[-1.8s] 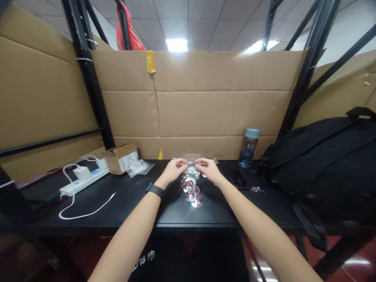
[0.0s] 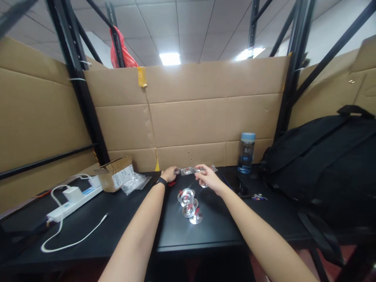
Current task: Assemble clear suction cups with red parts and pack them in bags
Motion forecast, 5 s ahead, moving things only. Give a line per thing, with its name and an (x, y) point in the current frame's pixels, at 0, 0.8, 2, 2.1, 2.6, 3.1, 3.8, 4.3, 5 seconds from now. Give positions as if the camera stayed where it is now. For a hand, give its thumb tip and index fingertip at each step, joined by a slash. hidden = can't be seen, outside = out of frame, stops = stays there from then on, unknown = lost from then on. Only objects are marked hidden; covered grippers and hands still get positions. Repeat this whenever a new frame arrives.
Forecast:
small clear plastic bag: (184, 171) (186, 178) (184, 182) (185, 183) (187, 176) (181, 174) (124, 178) hidden hidden
small clear plastic bag: (185, 171) (185, 171) (185, 171) (185, 171) (185, 171) (185, 171) (185, 171) (191, 170) (192, 178)
clear suction cup with red part: (184, 171) (186, 177) (184, 183) (186, 190) (192, 200) stops
left hand: (175, 175)/(179, 170) (189, 179)/(190, 176) (184, 173)/(184, 174) (187, 175)/(187, 177) (189, 179)/(188, 176) (177, 171)/(178, 168) (130, 180)/(120, 175) (185, 177)/(187, 169) (189, 172)/(189, 172)
right hand: (194, 174)/(195, 169) (191, 173)/(191, 172) (193, 182)/(193, 179) (190, 185)/(190, 180) (191, 177)/(193, 175) (194, 174)/(194, 170) (194, 176)/(193, 171) (203, 168)/(202, 163) (194, 175)/(194, 169)

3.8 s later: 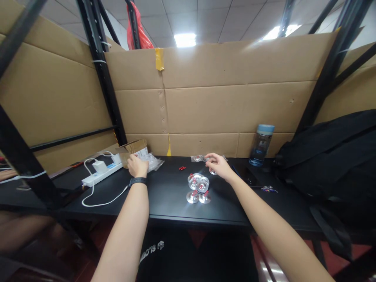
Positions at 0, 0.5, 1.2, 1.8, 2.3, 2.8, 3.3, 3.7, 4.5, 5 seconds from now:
small clear plastic bag: (197, 158) (203, 158) (205, 164) (198, 162) (174, 153) (145, 156) (148, 155) hidden hidden hidden
small clear plastic bag: hidden hidden hidden hidden hidden (207, 159) (207, 158) (205, 157) (197, 163) (197, 165)
clear suction cup with red part: (197, 158) (202, 158) (203, 161) (197, 180) stops
clear suction cup with red part: hidden hidden hidden hidden hidden hidden (207, 158) (204, 160) (197, 163) (197, 165)
left hand: (147, 162)/(138, 156) (196, 164)/(198, 157) (201, 159)/(201, 160) (198, 153)/(196, 155) (171, 151)/(167, 144) (149, 158)/(144, 152) (154, 158)/(147, 150) (168, 153)/(167, 145) (191, 169)/(195, 166) (193, 169)/(197, 165)
right hand: (206, 163)/(205, 159) (215, 156)/(214, 152) (206, 162)/(206, 157) (202, 171)/(201, 167) (203, 167)/(202, 161) (206, 168)/(204, 164) (214, 162)/(210, 158) (208, 160)/(204, 158) (203, 165)/(198, 164) (202, 164)/(199, 165)

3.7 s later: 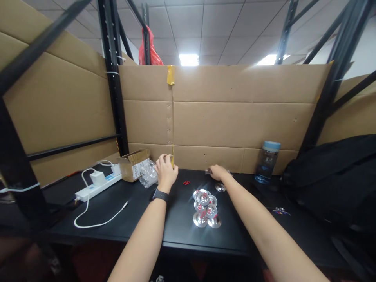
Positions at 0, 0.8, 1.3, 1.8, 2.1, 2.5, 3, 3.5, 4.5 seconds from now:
small clear plastic bag: (209, 172) (202, 178) (203, 181) (206, 179) (210, 179) (206, 184) (207, 186) (205, 187) (203, 176)
clear suction cup with red part: (209, 174) (202, 178) (203, 181) (205, 178) (210, 175) (206, 180) (208, 185) (204, 190) (203, 197)
left hand: (173, 166)/(172, 157) (196, 185)/(200, 181) (199, 185)/(202, 180) (202, 177)/(202, 176) (204, 187)/(202, 187) (203, 180)/(200, 180) (205, 181)/(206, 180) (204, 178)/(205, 179) (203, 179)/(202, 177)
right hand: (213, 175)/(209, 172) (208, 181)/(203, 179) (207, 180)/(204, 180) (207, 175)/(204, 176) (212, 171)/(209, 171) (209, 175)/(206, 176) (208, 177)/(204, 175) (206, 176)/(203, 173) (207, 177)/(205, 172)

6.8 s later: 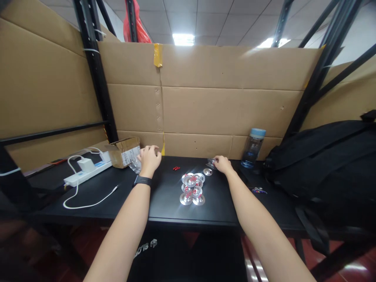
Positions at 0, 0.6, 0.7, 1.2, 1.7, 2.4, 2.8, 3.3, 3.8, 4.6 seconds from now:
small clear plastic bag: (211, 163) (197, 163) (197, 163) (193, 167) (194, 165) (192, 160) (190, 159) (190, 158) (189, 156) (188, 155)
clear suction cup with red part: (211, 163) (195, 159) (195, 158) (193, 166) (195, 169) (192, 176) hidden hidden hidden hidden
left hand: (158, 153)/(159, 150) (190, 166)/(191, 163) (191, 167)/(192, 163) (190, 163)/(190, 168) (191, 165)/(191, 164) (188, 161)/(188, 161) (185, 159)/(186, 158) (185, 157)/(185, 157) (186, 157)/(185, 157) (183, 159)/(186, 159)
right hand: (215, 163)/(213, 161) (200, 157)/(196, 156) (199, 156)/(196, 154) (197, 164)/(194, 163) (198, 156)/(193, 155) (197, 153)/(195, 148) (194, 160)/(194, 153) (195, 158)/(195, 159) (194, 157)/(195, 158) (195, 156)/(197, 152)

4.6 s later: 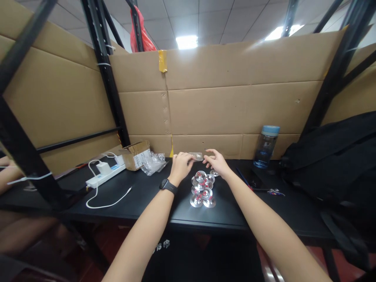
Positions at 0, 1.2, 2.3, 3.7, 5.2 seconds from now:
clear suction cup with red part: hidden (200, 164) (214, 158) (206, 165) (199, 164)
left hand: (192, 160)/(195, 160) (199, 165)/(199, 166) (186, 164)/(184, 167) (201, 168)/(201, 170) (194, 163)/(194, 164)
right hand: (204, 157)/(205, 152) (199, 162)/(199, 161) (211, 163)/(212, 157) (208, 171)/(205, 164) (200, 173)/(198, 161)

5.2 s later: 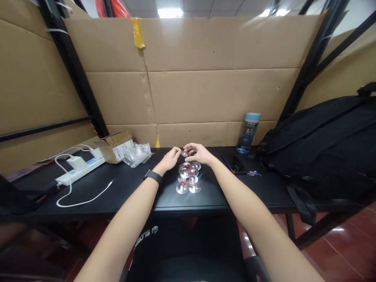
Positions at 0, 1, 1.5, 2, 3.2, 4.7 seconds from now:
clear suction cup with red part: (186, 153) (203, 158) (204, 159) hidden hidden hidden
clear suction cup with red part: hidden (184, 170) (186, 170) (186, 165) (183, 150) (203, 159)
left hand: (180, 152)/(181, 153) (177, 160)/(177, 158) (188, 173)/(189, 172) (187, 163)/(186, 164) (183, 152)/(184, 154) (184, 172)/(183, 171)
right hand: (186, 162)/(184, 149) (203, 164)/(203, 157) (204, 162)/(203, 156) (194, 169)/(189, 162) (182, 158)/(182, 149) (203, 164)/(204, 156)

